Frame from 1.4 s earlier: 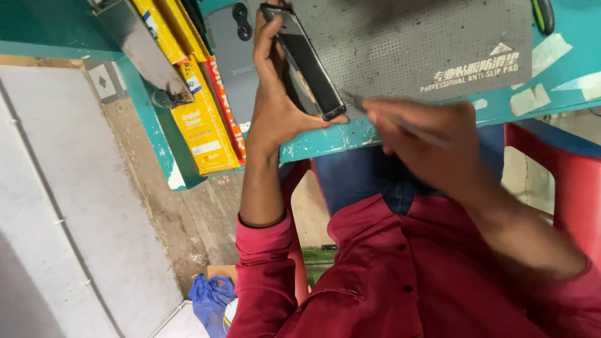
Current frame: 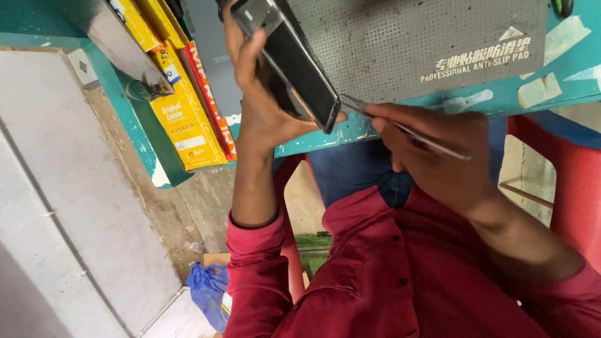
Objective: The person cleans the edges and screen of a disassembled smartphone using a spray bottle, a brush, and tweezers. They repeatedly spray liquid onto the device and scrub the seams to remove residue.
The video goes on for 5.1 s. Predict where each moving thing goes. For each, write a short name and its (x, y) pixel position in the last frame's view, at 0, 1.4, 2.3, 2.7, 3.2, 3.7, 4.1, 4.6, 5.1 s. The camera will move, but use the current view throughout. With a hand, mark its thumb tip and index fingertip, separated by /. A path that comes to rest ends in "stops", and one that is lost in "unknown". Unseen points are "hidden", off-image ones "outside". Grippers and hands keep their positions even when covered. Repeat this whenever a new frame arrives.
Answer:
disassembled smartphone frame: (289, 62) (293, 86) (283, 128) (283, 101) (282, 95) (284, 100) stops
metal tweezers: (406, 128) (419, 123) (398, 121) (382, 123) (373, 95) (387, 118) (378, 98) (383, 109) (390, 84)
left hand: (346, 119)/(253, 36) (346, 123)/(277, 109) (333, 157)/(264, 161) (334, 126)/(267, 138) (334, 124)/(267, 135) (332, 126)/(264, 131) (333, 126)/(262, 132) stops
right hand: (377, 125)/(372, 106) (384, 121)/(377, 105) (365, 113)/(365, 93) (353, 110)/(351, 90) (351, 98)/(346, 78) (360, 103)/(355, 82) (353, 93)/(348, 70) (354, 93)/(352, 69) (351, 73)/(348, 53)

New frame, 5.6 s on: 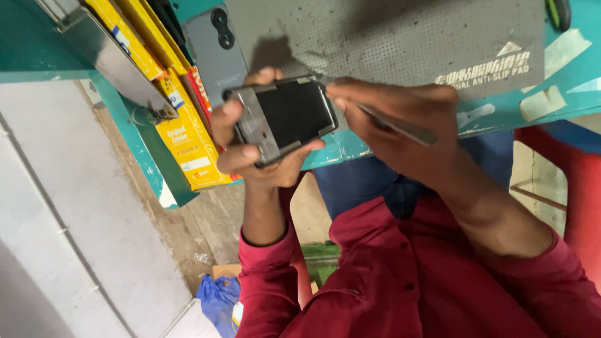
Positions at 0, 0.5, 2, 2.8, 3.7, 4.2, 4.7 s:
disassembled smartphone frame: (282, 118) (276, 107) (287, 77) (286, 78) (282, 86) (238, 121) (255, 154)
metal tweezers: (377, 114) (367, 107) (331, 130) (311, 126) (325, 72) (295, 57) (295, 57)
green and black brush: (558, 13) (558, 13) (558, 13) (558, 13) (558, 13) (558, 13) (423, 65)
left hand: (328, 146)/(258, 147) (321, 139)/(241, 125) (338, 141)/(227, 33) (338, 138)/(225, 30) (335, 145)/(217, 36) (273, 208)/(171, 59) (308, 228)/(170, 96)
right hand: (343, 103)/(339, 88) (341, 98)/(334, 81) (328, 106)/(319, 89) (316, 96)/(305, 79) (311, 54)/(305, 38) outside outside

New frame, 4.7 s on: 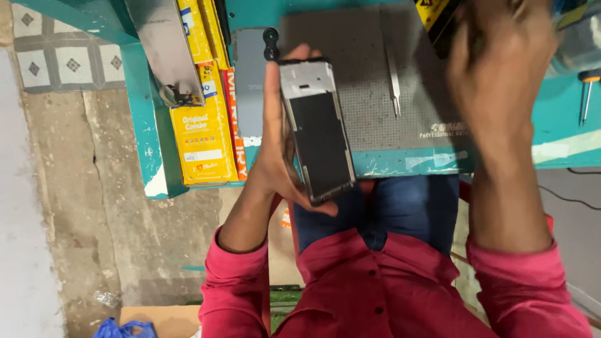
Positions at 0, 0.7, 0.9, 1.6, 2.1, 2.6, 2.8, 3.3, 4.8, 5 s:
disassembled smartphone frame: (316, 131) (326, 168) (309, 172) (299, 183) (326, 172) (306, 176) (305, 170) (292, 176) (307, 142) (310, 142)
green and black brush: (446, 87) (372, 95) (363, 88) (356, 97) (343, 88) (352, 99) (363, 98) (355, 122) (376, 159) (370, 184)
left hand: (332, 211)/(271, 63) (318, 265)/(288, 85) (297, 262)/(274, 74) (276, 295)/(272, 77) (321, 266)/(282, 87) (293, 281)/(278, 79) (289, 248)/(296, 72) (260, 286)/(293, 74) (303, 244)/(277, 68) (309, 242)/(280, 65)
right hand: (473, 38)/(472, 28) (370, 93)/(367, 77) (372, 91)/(369, 78) (353, 102)/(360, 78) (341, 87)/(352, 79) (351, 95)/(356, 84) (374, 91)/(374, 75) (359, 133)/(350, 126) (380, 151)/(382, 127) (378, 190)/(371, 161)

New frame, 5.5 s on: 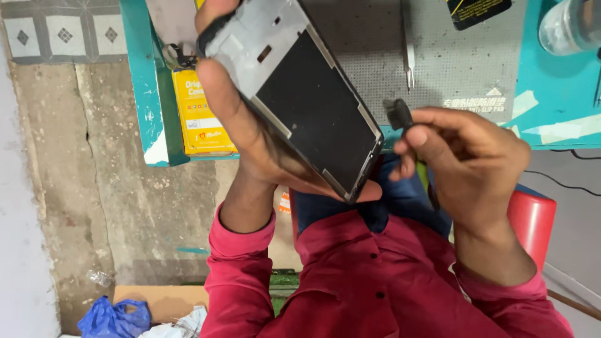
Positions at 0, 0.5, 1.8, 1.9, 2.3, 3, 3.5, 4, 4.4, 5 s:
disassembled smartphone frame: (295, 97) (310, 98) (370, 107) (378, 105) (373, 104) (366, 94) (339, 87) (338, 84) (295, 77) (306, 104)
green and black brush: (417, 155) (416, 162) (427, 174) (424, 129) (416, 128) (413, 130) (415, 172) (430, 223) (429, 147) (450, 132)
left hand: (335, 192)/(343, 33) (352, 179)/(245, 38) (401, 208)/(339, 56) (404, 208)/(352, 48) (392, 210)/(354, 42) (390, 198)/(339, 13) (375, 192)/outside (367, 190)/outside (311, 160)/(169, 8) (214, 111)/(217, 33)
right hand: (410, 130)/(408, 113) (411, 139)/(418, 123) (397, 110)/(407, 102) (394, 70)/(400, 62) (400, 66)/(402, 71) (395, 66)/(397, 65) (393, 103)/(396, 90) (387, 186)/(389, 179) (438, 119)/(418, 103) (426, 134)/(412, 125)

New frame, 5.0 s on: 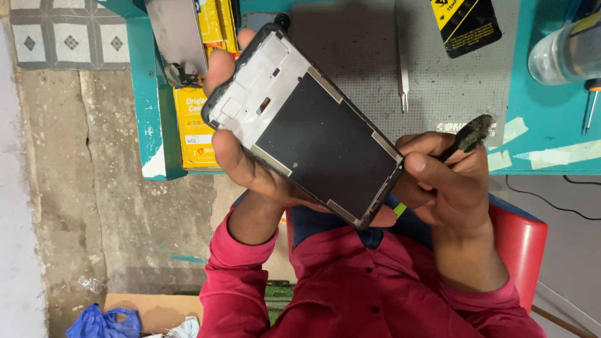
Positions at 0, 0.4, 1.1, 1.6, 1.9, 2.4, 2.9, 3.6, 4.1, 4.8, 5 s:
disassembled smartphone frame: (304, 129) (310, 133) (316, 149) (330, 161) (338, 167) (339, 181) (358, 222) (366, 224) (381, 216) (381, 206) (383, 210)
green and black brush: (441, 160) (447, 163) (451, 172) (450, 178) (451, 181) (465, 178) (449, 111) (516, 152) (518, 152) (507, 165) (514, 168)
left hand: (217, 134)/(223, 62) (384, 225)/(209, 151) (373, 241)/(224, 164) (277, 176)/(271, 91) (276, 168)/(287, 94) (292, 213)/(271, 91) (370, 311)/(288, 229) (364, 312)/(313, 236) (374, 285)/(353, 264) (367, 250)/(378, 218) (380, 279)/(361, 261)
right hand: (419, 160)/(405, 151) (421, 166)/(409, 161) (423, 176)/(411, 171) (427, 186)/(419, 180) (428, 192)/(420, 180) (429, 186)/(422, 151) (431, 122)/(465, 82) (444, 172)/(480, 93) (412, 143)/(418, 115) (407, 134)/(419, 111) (413, 122)/(421, 106)

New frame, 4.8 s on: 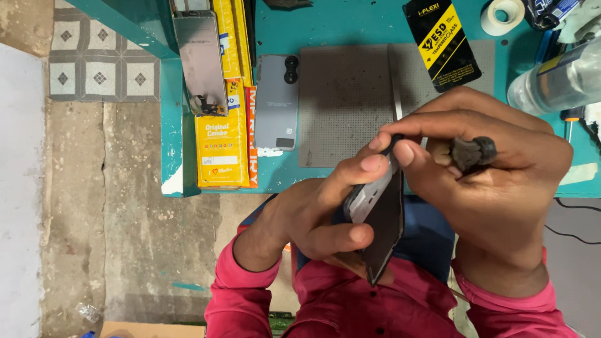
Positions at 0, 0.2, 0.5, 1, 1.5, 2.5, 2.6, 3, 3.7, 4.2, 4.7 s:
disassembled smartphone frame: (377, 208) (379, 207) (376, 205) (379, 202) (376, 201) (360, 200) (359, 199) (349, 178) (362, 181) (367, 186) (370, 190)
green and black brush: (466, 157) (471, 158) (466, 156) (473, 153) (458, 190) (520, 115) (498, 90) (446, 137) (388, 126) (399, 121) (408, 126)
left hand: (368, 254)/(374, 210) (381, 280)/(362, 236) (382, 278)/(362, 232) (376, 273)/(368, 231) (378, 266)/(364, 222) (371, 293)/(335, 200) (369, 291)/(332, 194) (366, 279)/(314, 155) (378, 282)/(336, 148) (362, 288)/(353, 125) (348, 293)/(352, 126)
right hand: (392, 140)/(398, 121) (396, 130)/(400, 117) (397, 133)/(400, 116) (396, 122)/(401, 109) (399, 135)/(416, 119) (468, 97)/(470, 103) (462, 85)/(471, 84) (444, 153)/(438, 103) (388, 138)/(396, 118) (401, 131)/(411, 105) (414, 128)/(421, 108)

